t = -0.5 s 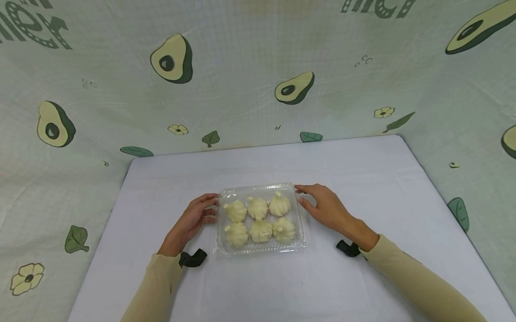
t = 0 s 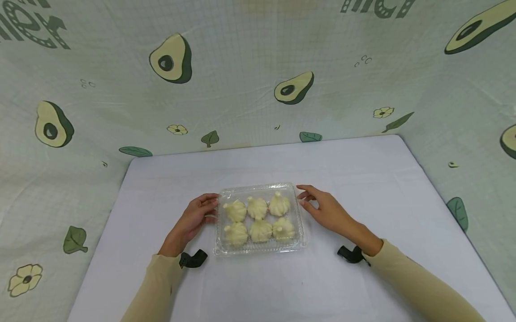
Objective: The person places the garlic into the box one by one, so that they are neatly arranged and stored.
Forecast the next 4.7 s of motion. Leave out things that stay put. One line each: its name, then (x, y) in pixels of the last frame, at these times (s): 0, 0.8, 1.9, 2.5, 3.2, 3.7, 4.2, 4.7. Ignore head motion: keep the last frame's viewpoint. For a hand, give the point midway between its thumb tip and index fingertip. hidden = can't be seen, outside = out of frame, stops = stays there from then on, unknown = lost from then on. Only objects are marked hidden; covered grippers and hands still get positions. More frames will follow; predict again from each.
clear plastic box of garlic: (259, 219) (258, 211) (257, 201) (257, 200) (256, 199) stops
left hand: (218, 201) (217, 194) (216, 185) (215, 197) (219, 233) (223, 236) (222, 232) (223, 231)
right hand: (300, 196) (303, 218) (300, 230) (299, 231) (298, 229) stops

